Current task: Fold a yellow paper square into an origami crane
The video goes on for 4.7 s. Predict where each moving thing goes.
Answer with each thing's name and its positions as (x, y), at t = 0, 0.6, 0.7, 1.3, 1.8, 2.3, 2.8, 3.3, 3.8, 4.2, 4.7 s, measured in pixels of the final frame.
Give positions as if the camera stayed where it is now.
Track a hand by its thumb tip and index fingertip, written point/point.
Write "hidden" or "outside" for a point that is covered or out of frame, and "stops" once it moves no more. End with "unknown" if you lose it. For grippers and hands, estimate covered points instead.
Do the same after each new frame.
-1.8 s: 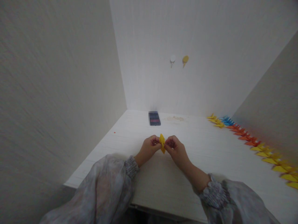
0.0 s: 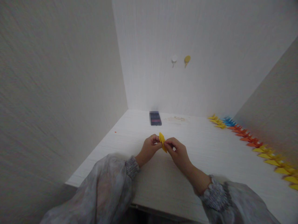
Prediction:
yellow folded origami paper: (162, 142) (163, 143) (162, 142) (165, 141) (165, 141) (165, 143) (165, 146) (164, 147) (163, 149) (162, 149) (160, 149)
left hand: (163, 144)/(162, 142) (164, 145)/(162, 143) (164, 145)/(162, 143) (165, 144)/(162, 138) (164, 142)/(163, 141) (164, 143)/(162, 140) (165, 144)/(161, 137) (164, 143)/(163, 144) (164, 142)/(163, 143) (162, 139)/(162, 142) (158, 136)/(157, 143)
right hand: (166, 144)/(165, 146) (165, 144)/(165, 143) (165, 144)/(164, 144) (165, 143)/(166, 144) (166, 143)/(165, 143) (166, 144)/(165, 144) (165, 144)/(164, 146) (165, 145)/(162, 146) (164, 145)/(160, 147) (164, 146)/(160, 147) (162, 146)/(160, 150)

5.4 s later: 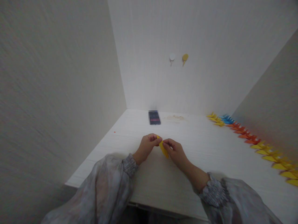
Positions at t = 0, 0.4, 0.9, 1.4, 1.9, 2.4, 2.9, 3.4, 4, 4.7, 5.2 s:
yellow folded origami paper: (162, 147) (164, 140) (166, 139) (165, 137) (166, 139) (165, 140) (165, 139) (165, 139) (166, 137) (166, 140) (166, 141)
left hand: (162, 139)/(161, 141) (160, 137)/(157, 137) (166, 144)/(163, 141) (164, 142)/(161, 137) (164, 142)/(164, 140) (163, 143)/(163, 141) (165, 142)/(161, 136) (165, 140)/(160, 135) (167, 142)/(165, 138) (164, 140)/(163, 139) (165, 141)/(164, 139)
right hand: (163, 143)/(161, 145) (165, 141)/(164, 141) (167, 140)/(170, 131) (166, 142)/(167, 140) (168, 143)/(167, 141) (168, 143)/(166, 143) (169, 142)/(166, 138) (167, 141)/(167, 140) (169, 140)/(168, 138) (169, 141)/(168, 141) (169, 142)/(166, 142)

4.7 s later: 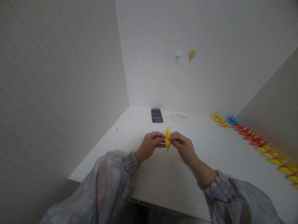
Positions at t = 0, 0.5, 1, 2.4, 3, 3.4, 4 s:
left hand: (166, 139)/(165, 138) (167, 140)/(166, 138) (168, 140)/(166, 138) (167, 143)/(161, 132) (167, 139)/(166, 136) (166, 139)/(166, 137) (166, 140)/(166, 138)
right hand: (171, 141)/(170, 141) (171, 141)/(168, 141) (170, 141)/(170, 140) (168, 141)/(173, 135) (171, 140)/(169, 139) stops

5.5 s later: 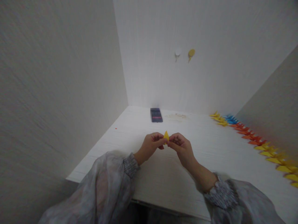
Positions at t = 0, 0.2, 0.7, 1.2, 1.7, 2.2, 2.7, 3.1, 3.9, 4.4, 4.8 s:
yellow folded origami paper: (166, 137) (165, 138) (163, 142) (163, 142) (163, 144) (163, 142) (165, 140) (166, 135) stops
left hand: (168, 139)/(166, 140) (167, 139)/(166, 141) (164, 135)/(163, 139) (164, 135)/(162, 138) (164, 136)/(162, 140) (163, 134)/(162, 138) (164, 135)/(164, 136) (165, 138)/(162, 132) (168, 141)/(166, 137) stops
right hand: (167, 142)/(171, 141) (167, 143)/(171, 141) (165, 144)/(169, 139) (160, 145)/(162, 151) (165, 141)/(162, 149) (162, 146)/(163, 151) (164, 144)/(164, 148) (166, 142)/(166, 139) (169, 139)/(171, 138) (169, 139)/(171, 138) (169, 144)/(171, 139)

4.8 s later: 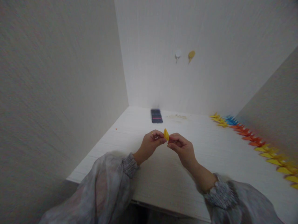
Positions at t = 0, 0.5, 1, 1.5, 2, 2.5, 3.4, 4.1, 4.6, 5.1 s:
yellow folded origami paper: (166, 135) (167, 135) (167, 135) (167, 135) (166, 135) (164, 137) (166, 136) (168, 139) (167, 139) (167, 142)

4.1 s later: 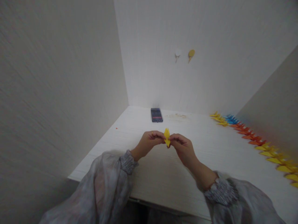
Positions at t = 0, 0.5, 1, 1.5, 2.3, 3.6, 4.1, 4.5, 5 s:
left hand: (165, 141)/(165, 138) (165, 141)/(163, 138) (167, 141)/(159, 134) (166, 142)/(157, 133) (166, 139)/(169, 138) (166, 139)/(164, 132) (166, 139)/(165, 136) stops

